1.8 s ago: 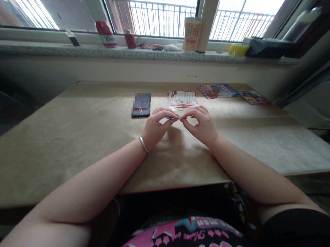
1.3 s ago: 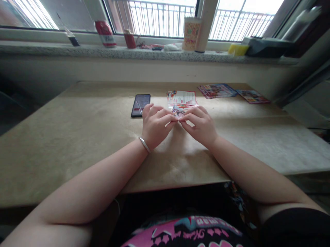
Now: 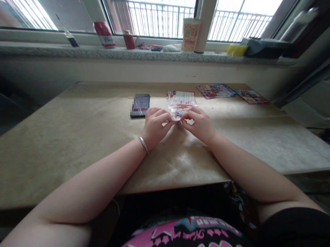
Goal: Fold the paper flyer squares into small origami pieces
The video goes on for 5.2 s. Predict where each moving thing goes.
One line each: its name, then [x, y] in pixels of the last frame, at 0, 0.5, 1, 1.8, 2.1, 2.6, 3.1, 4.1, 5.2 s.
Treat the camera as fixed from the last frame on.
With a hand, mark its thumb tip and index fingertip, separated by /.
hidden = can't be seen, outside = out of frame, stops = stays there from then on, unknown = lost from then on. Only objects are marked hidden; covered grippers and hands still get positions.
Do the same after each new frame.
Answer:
folded colorful paper flyer: [177, 115] [177, 114] [177, 114] [181, 106] [178, 109] [177, 111] [176, 114] [176, 118] [176, 115]
left hand: [176, 120]/[172, 124] [175, 120]/[170, 123] [175, 120]/[171, 123] [174, 119]/[159, 99] [173, 117]/[160, 102] [171, 117]/[167, 111] [172, 118]/[171, 113] [178, 122]/[179, 119] [177, 127]/[176, 117]
right hand: [184, 120]/[182, 121] [186, 118]/[183, 119] [184, 119]/[183, 120] [188, 111]/[191, 111] [185, 115]/[187, 114] [182, 117]/[182, 114] [181, 118]/[181, 117] [178, 118]/[178, 121] [175, 126]/[177, 118]

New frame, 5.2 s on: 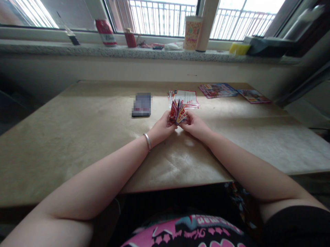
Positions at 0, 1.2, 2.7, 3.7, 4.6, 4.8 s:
folded colorful paper flyer: [178, 114] [178, 117] [176, 124] [176, 126] [175, 129] [177, 122]
left hand: [178, 126]/[177, 116] [177, 119]/[177, 118] [181, 118]/[176, 117] [182, 117]/[177, 120] [179, 118]/[176, 121] [178, 115]/[178, 116]
right hand: [176, 125]/[179, 117] [179, 119]/[180, 118] [178, 120]/[181, 120] [179, 119]/[181, 122] [178, 123]/[179, 123] [183, 117]/[184, 118]

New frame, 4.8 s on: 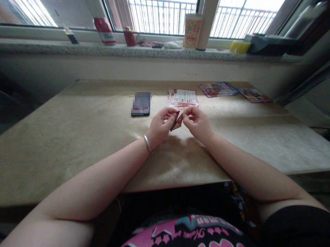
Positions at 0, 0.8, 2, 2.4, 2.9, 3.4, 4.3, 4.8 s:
left hand: [178, 115]/[178, 115] [179, 121]/[180, 114] [174, 126]/[179, 126] [169, 128]/[181, 126] [172, 130]/[183, 129] [175, 131]/[181, 129] [171, 133]/[181, 130] [170, 132]/[181, 131]
right hand: [182, 117]/[184, 118] [180, 120]/[178, 115] [179, 128]/[177, 117] [178, 130]/[177, 116] [181, 124]/[179, 122] [181, 124]/[180, 125] [187, 119]/[181, 118] [181, 124]/[178, 119]

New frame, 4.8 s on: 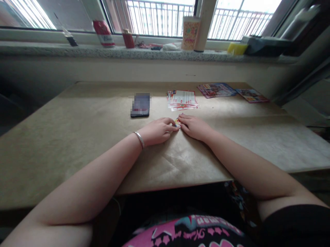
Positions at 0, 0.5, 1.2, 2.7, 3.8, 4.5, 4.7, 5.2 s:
left hand: [169, 132]/[180, 131] [167, 133]/[179, 130] [168, 132]/[179, 130] [171, 129]/[172, 130] [174, 127]/[172, 128] [172, 126]/[170, 126] [171, 124]/[169, 126] [169, 124]/[167, 125]
right hand: [180, 125]/[177, 120] [182, 121]/[180, 114] [181, 124]/[179, 116] [179, 127]/[177, 125] [176, 128]/[176, 128] [183, 124]/[184, 124] [186, 123]/[187, 124] [188, 124]/[187, 124]

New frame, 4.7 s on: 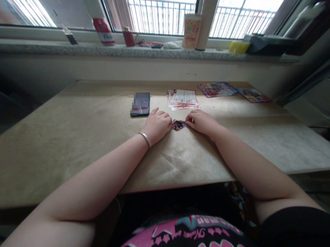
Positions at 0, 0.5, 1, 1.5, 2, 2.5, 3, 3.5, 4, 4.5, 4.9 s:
left hand: [171, 124]/[170, 125] [169, 124]/[167, 125] [173, 125]/[172, 121] [173, 125]/[172, 123] [173, 125]/[170, 125] [171, 126]/[169, 125] [170, 125]/[167, 125] [166, 123]/[165, 125] [168, 124]/[165, 125] [174, 133]/[176, 123] [171, 119]/[170, 120]
right hand: [186, 123]/[187, 123] [188, 123]/[188, 124] [181, 124]/[178, 124] [178, 125]/[176, 122] [178, 125]/[178, 125] [189, 124]/[188, 125] [192, 125]/[191, 125] [192, 124]/[191, 125] [186, 125]/[185, 125] [185, 122]/[187, 125] [183, 118]/[180, 117]

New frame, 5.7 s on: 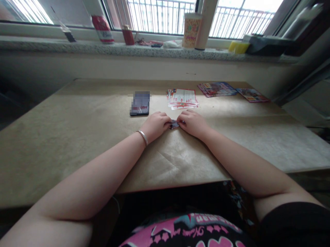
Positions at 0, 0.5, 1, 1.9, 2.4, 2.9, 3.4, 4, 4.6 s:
folded colorful paper flyer: [175, 124] [175, 123] [175, 123] [177, 122] [178, 121] stops
left hand: [169, 124]/[170, 125] [169, 125]/[171, 126] [167, 126]/[168, 128] [170, 127]/[172, 126] [173, 129]/[180, 126] [175, 128]/[179, 126] [175, 128]/[179, 125] [177, 131]/[179, 123] [175, 130]/[181, 126]
right hand: [180, 122]/[178, 124] [183, 123]/[179, 124] [188, 123]/[182, 124] [182, 124]/[185, 122] [182, 120]/[183, 116] [182, 120]/[182, 117] [183, 123]/[183, 123] [179, 120]/[178, 114] [182, 123]/[178, 121]

